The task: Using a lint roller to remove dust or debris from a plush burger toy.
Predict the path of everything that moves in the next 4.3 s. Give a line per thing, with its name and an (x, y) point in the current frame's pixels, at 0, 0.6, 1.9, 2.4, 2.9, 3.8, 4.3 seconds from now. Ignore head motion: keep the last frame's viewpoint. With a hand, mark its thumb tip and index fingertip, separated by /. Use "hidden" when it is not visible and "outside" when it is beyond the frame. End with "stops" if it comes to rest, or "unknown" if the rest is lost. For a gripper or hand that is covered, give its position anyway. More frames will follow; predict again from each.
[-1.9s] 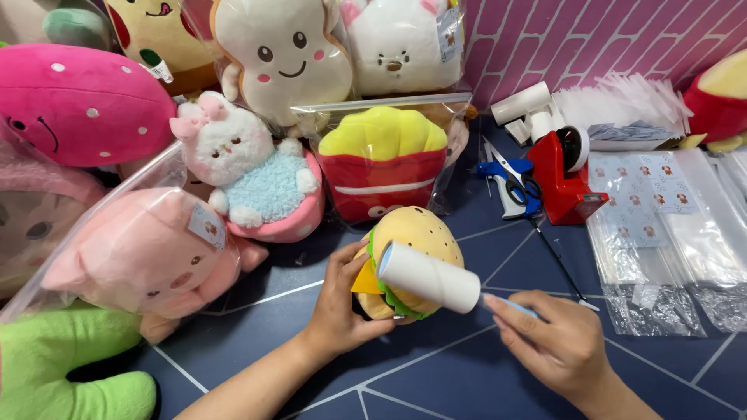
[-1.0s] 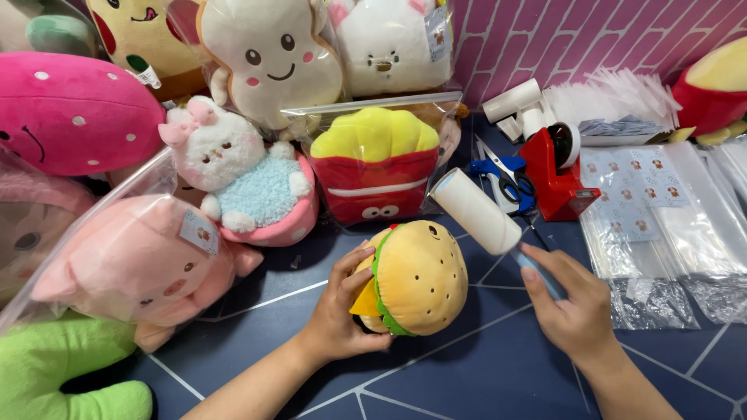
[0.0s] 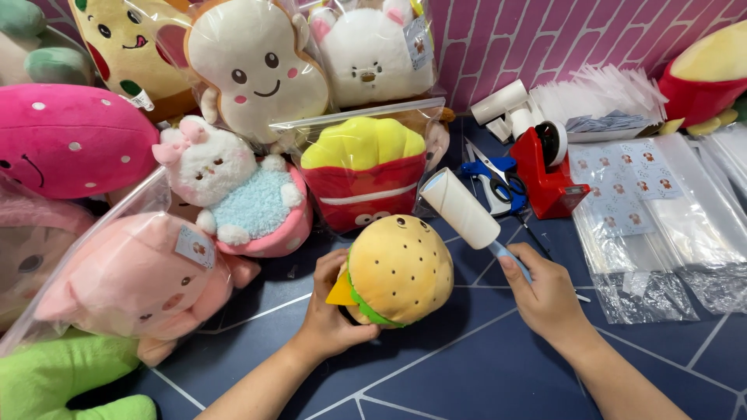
plush burger toy: (394, 271) (390, 255) (392, 251) (395, 254) (394, 257) (375, 259) (383, 262)
lint roller with blue handle: (467, 217) (425, 286) (436, 275) (473, 209) (464, 214) (445, 239) (437, 241)
left hand: (381, 322)/(346, 258) (383, 314)/(340, 231) (391, 298)/(361, 235) (392, 300)/(357, 236) (385, 303)/(354, 240) (354, 291)/(325, 246) (376, 297)/(339, 259)
right hand: (504, 260)/(499, 264) (471, 307)/(467, 292) (465, 287)/(468, 289) (493, 247)/(505, 274) (495, 241)/(508, 272) (494, 286)/(494, 269) (491, 286)/(486, 268)

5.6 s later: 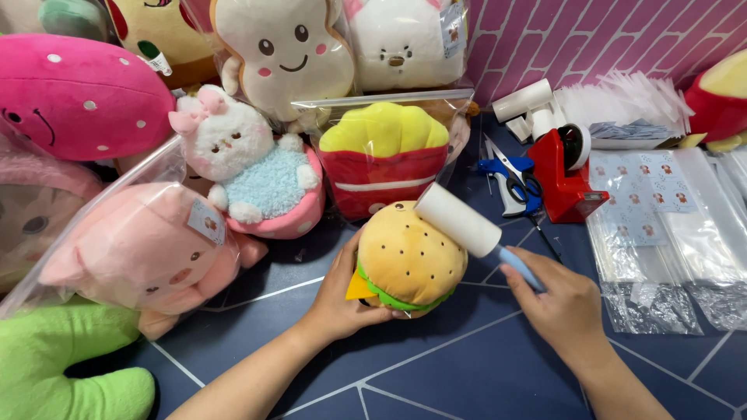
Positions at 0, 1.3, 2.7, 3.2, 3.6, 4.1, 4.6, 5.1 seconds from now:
lint roller with blue handle: (469, 228) (472, 221) (487, 213) (484, 223) (471, 231) (510, 218) (495, 202) (467, 224)
left hand: (397, 311)/(368, 226) (391, 318)/(379, 235) (398, 302)/(374, 239) (390, 299)/(371, 242) (389, 298)/(369, 243) (405, 305)/(365, 226) (400, 310)/(368, 231) (399, 312)/(380, 238)
right hand: (505, 270)/(508, 250) (522, 266)/(512, 241) (525, 254)/(529, 284) (528, 262)/(532, 273) (515, 273)/(518, 277) (543, 260)/(532, 264) (526, 247)/(519, 267) (502, 263)/(492, 266)

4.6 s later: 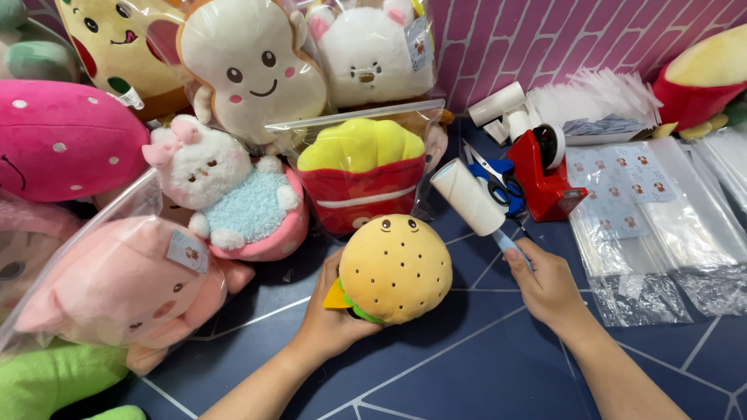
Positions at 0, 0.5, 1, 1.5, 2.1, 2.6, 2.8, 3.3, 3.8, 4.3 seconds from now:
plush burger toy: (394, 268) (397, 275) (399, 277) (403, 279) (405, 286) (410, 298) (409, 302) stops
lint roller with blue handle: (476, 207) (451, 231) (450, 234) (450, 236) (458, 228) (456, 234) (454, 261) (449, 263) (475, 233) (453, 250)
left hand: (389, 323)/(352, 247) (388, 325)/(364, 253) (388, 327)/(364, 256) (388, 325)/(368, 256) (388, 326)/(368, 259) (380, 317)/(383, 287) (376, 315)/(385, 289) (375, 315)/(391, 290) stops
right hand: (510, 250)/(505, 269) (488, 267)/(479, 270) (494, 268)/(489, 275) (495, 269)/(489, 277) (502, 258)/(503, 270) (496, 266)/(485, 261) (497, 283)/(486, 279) (493, 286)/(483, 285) (513, 258)/(504, 284) (498, 274)/(494, 281)

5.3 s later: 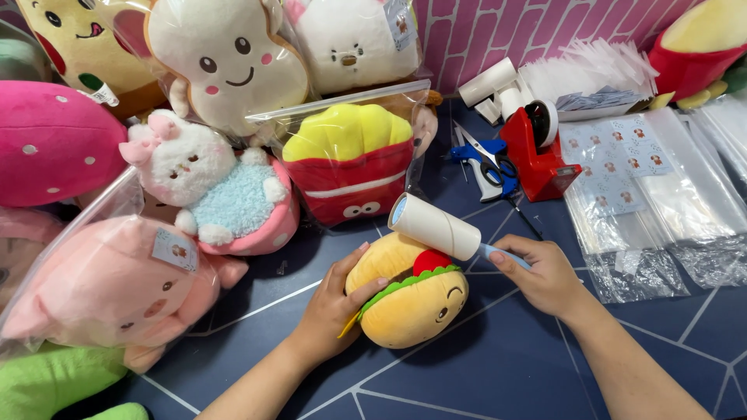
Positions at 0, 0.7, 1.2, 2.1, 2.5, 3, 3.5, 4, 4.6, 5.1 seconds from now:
lint roller with blue handle: (446, 231) (470, 249) (475, 252) (468, 254) (467, 216) (474, 210) (453, 203) (424, 225) (422, 238) (458, 251)
right hand: (492, 254)/(490, 269) (518, 264)/(510, 264) (527, 264)/(524, 267) (517, 266)/(516, 273) (512, 236)/(513, 245) (521, 236)/(518, 250) (489, 236)/(488, 252) (465, 268)/(463, 253) (470, 274)/(463, 263) (507, 250)/(517, 273)

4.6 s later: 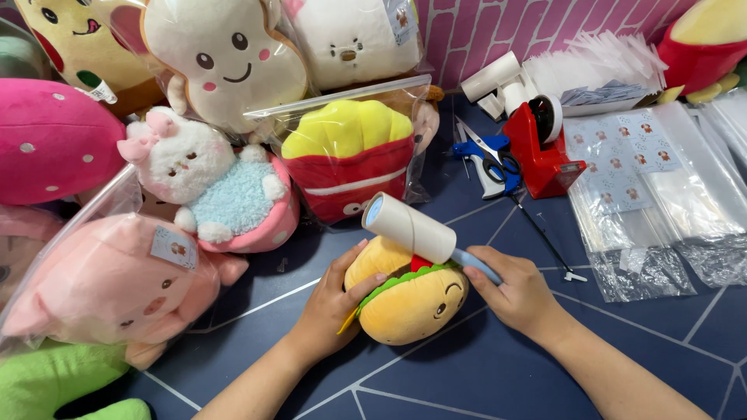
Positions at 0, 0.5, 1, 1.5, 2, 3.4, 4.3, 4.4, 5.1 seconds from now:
plush burger toy: (406, 289) (406, 289) (403, 286) (385, 244) (386, 241) (399, 257) (383, 257) (378, 260) (374, 251)
lint roller with blue handle: (421, 234) (457, 248) (446, 240) (462, 193) (471, 183) (452, 208) (446, 211) (442, 217) (429, 224)
left hand: (370, 302)/(384, 276) (370, 302)/(383, 278) (372, 305)/(379, 273) (368, 287)/(340, 246) (364, 280)/(323, 225) (366, 302)/(355, 266) (368, 303)/(328, 239) (355, 297)/(317, 236) (341, 272)/(322, 225)
right hand: (469, 272)/(463, 260) (508, 247)/(517, 270) (495, 244)/(509, 270) (499, 231)/(499, 244) (506, 227)/(506, 238) (491, 224)/(505, 248) (486, 232)/(495, 249) (480, 235)/(496, 253) (468, 253)/(461, 238)

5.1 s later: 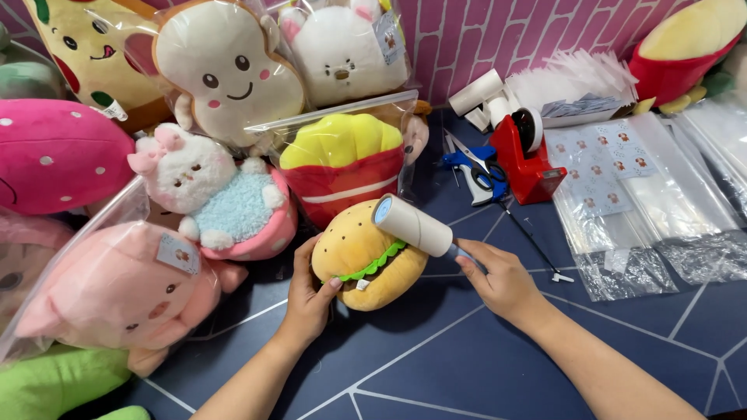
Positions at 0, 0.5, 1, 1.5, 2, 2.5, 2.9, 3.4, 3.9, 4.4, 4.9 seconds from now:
plush burger toy: (369, 257) (376, 254) (381, 260) (386, 265) (385, 278) (386, 284) (385, 284) (383, 292) (386, 290) (385, 285) (388, 282)
lint roller with blue handle: (421, 230) (390, 288) (434, 207) (427, 212) (421, 225) (419, 228) (414, 232) (425, 231) (427, 219) (427, 240) (450, 203)
left hand: (337, 277)/(320, 233) (350, 283)/(330, 239) (358, 292)/(335, 241) (360, 297)/(341, 244) (325, 269)/(335, 264) (343, 285)/(333, 248) (334, 260)/(349, 245) (338, 292)/(356, 239) (342, 283)/(343, 248) (369, 331)/(353, 241) (351, 318)/(344, 240)
right hand: (459, 257)/(452, 243) (450, 306)/(432, 292) (482, 249)/(471, 231) (470, 246)/(462, 236) (467, 255)/(456, 241) (465, 253)/(453, 239) (462, 262)/(450, 245) (477, 257)/(465, 242) (477, 249)/(467, 235) (474, 260)/(463, 245) (491, 238)/(484, 223)

